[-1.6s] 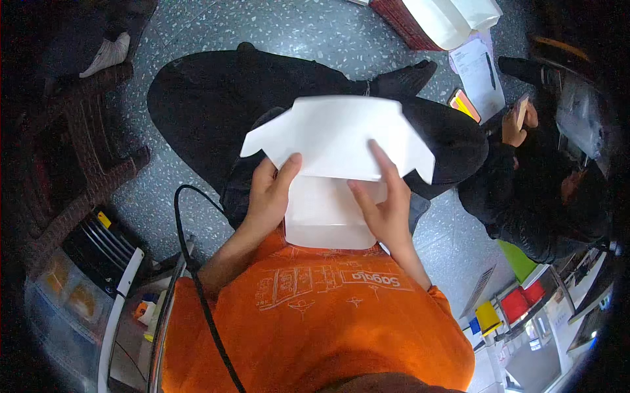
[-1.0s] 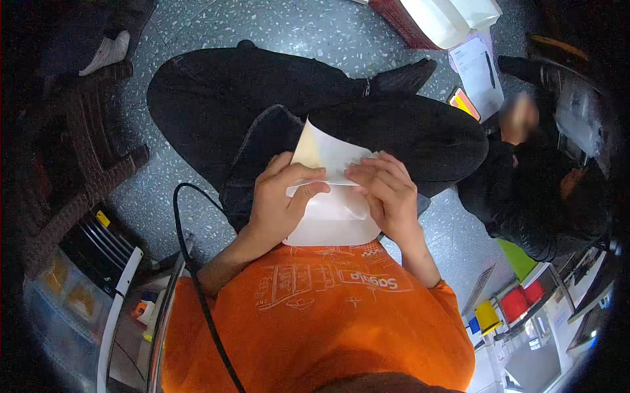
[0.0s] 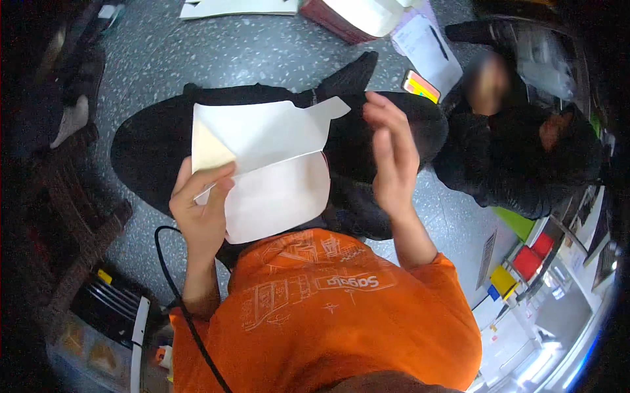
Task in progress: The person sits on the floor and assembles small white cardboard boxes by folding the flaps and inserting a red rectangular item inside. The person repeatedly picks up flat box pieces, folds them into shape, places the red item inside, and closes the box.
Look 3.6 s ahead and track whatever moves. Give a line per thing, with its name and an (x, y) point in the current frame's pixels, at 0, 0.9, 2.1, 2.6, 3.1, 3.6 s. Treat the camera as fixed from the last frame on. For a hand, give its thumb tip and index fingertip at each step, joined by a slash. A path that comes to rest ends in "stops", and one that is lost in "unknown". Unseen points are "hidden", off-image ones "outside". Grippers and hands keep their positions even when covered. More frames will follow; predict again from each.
red and white cardboard food box: (274, 167) (290, 181) (328, 229) (314, 222) (303, 213) (290, 191)
left hand: (232, 178)/(230, 164) (229, 163)/(239, 148) (273, 189)/(285, 194) (249, 177)/(256, 187) (225, 172)/(233, 177) (220, 160)/(227, 153)
right hand: (375, 130)/(367, 109) (342, 150)/(322, 169) (306, 203)/(319, 207) (333, 197)/(351, 200) (339, 177)/(356, 189) (333, 151)/(316, 166)

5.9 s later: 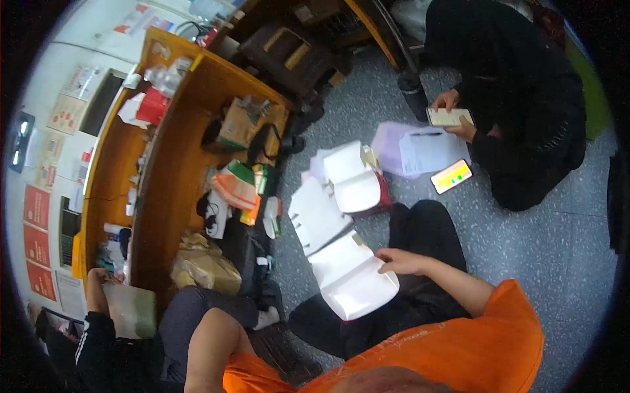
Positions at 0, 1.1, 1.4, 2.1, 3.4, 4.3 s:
red and white cardboard food box: (352, 277) (379, 281) (402, 296) (374, 279) (299, 221) (304, 222)
stack of nested cardboard boxes: (354, 180) (354, 180) (366, 180) (315, 219) (327, 234) (318, 224)
right hand: (380, 273)/(373, 263) (396, 271)/(388, 261) (407, 281)/(399, 276) (398, 278)/(399, 253) (327, 236)/(307, 211) (335, 240)/(317, 220)

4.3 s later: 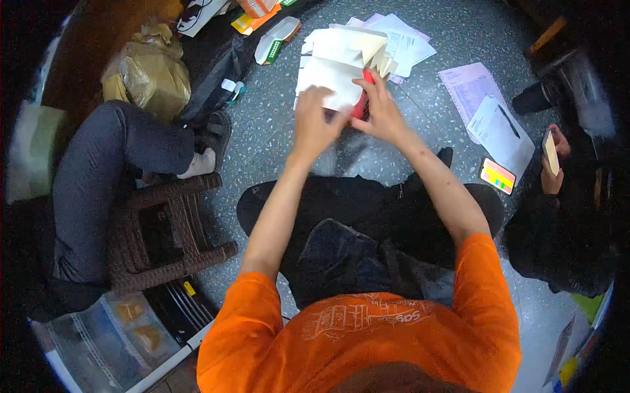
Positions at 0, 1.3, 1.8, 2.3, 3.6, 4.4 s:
stack of nested cardboard boxes: (354, 86) (370, 82) (372, 84) (366, 80) (347, 78) (347, 76)
left hand: (341, 105)/(326, 92) (347, 112)/(335, 115) (346, 110)/(335, 109) (350, 96)/(342, 88) (348, 103)/(344, 93) (352, 110)/(349, 89)
right hand: (355, 118)/(357, 79) (357, 117)/(354, 112) (356, 117)/(353, 112) (357, 112)/(359, 103) (363, 103)/(361, 99) (363, 106)/(358, 95)

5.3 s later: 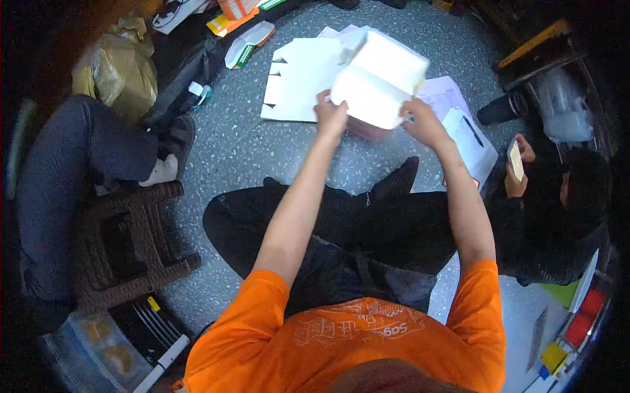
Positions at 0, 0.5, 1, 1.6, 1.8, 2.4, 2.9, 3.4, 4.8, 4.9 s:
red and white cardboard food box: (380, 79) (410, 98) stops
stack of nested cardboard boxes: (378, 86) (408, 101) stops
red and white cardboard food box: (301, 79) (313, 81) (312, 67) (293, 162) (309, 154) (315, 152) (314, 130) (305, 174) (318, 159) (325, 175)
left hand: (349, 104)/(334, 95) (316, 125)/(316, 100) (283, 73)/(282, 72) (326, 125)/(322, 130) (321, 126)/(325, 121) (332, 142)/(338, 132) (323, 201)/(342, 159) (272, 165)/(272, 165) (343, 195)/(316, 163) (347, 204)/(327, 174)
right hand: (407, 124)/(405, 116) (421, 131)/(424, 122) (396, 126)/(399, 117) (347, 162)/(333, 142) (356, 144)/(350, 129) (347, 152)/(351, 146) (382, 101)/(377, 103) (323, 166)/(320, 156) (324, 162)/(318, 155) (322, 157)/(318, 159)

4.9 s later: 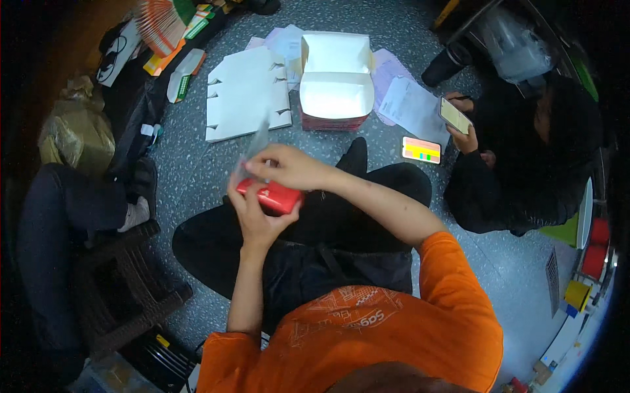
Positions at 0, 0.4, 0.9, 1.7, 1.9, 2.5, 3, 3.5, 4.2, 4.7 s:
red and white cardboard food box: (264, 182) (286, 187) (262, 177) (256, 176) (252, 180) (259, 189) (246, 173) (262, 169) (302, 173) (442, 156)
left hand: (294, 203)/(263, 180) (301, 230)/(282, 196) (282, 216)/(242, 196) (249, 209)/(246, 207) (248, 206)/(253, 214) (253, 199)/(254, 211) (225, 171)/(220, 168) (233, 163)/(213, 153) (279, 135)/(280, 133) (313, 100)/(307, 92)
right hand: (252, 166)/(254, 168) (280, 178)/(274, 172) (274, 184)/(268, 176) (268, 157)/(263, 153) (265, 183)/(253, 176) (267, 199)/(260, 188) (285, 162)/(258, 160) (286, 145)/(275, 133) (334, 214)/(338, 147) (442, 216)/(478, 175)

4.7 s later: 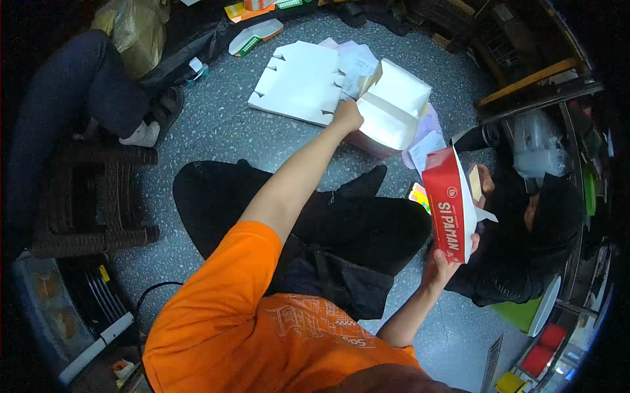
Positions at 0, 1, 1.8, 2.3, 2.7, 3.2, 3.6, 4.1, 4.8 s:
stack of nested cardboard boxes: (390, 111) (299, 105) (324, 90) (329, 87) (332, 86) (329, 84) (317, 77) (313, 77) (378, 104)
red and white cardboard food box: (453, 204) (310, 68) (301, 65) (302, 62) (302, 61) (300, 59) (303, 64) (307, 64) (389, 94)
left hand: (357, 116)/(354, 107) (274, 80)/(277, 67) (296, 110)/(286, 104) (297, 108)/(287, 102) (296, 105)/(285, 103) (301, 97)/(306, 76) (298, 106)/(313, 82) (302, 90)/(296, 66) (324, 101)/(320, 88)
right hand: (438, 251)/(474, 230) (329, 118)/(329, 88) (297, 115)/(312, 92) (302, 114)/(302, 107) (302, 112)/(303, 105) (304, 111)/(303, 104) (307, 111)/(305, 105) (325, 99)/(328, 97) (401, 130)/(397, 123)

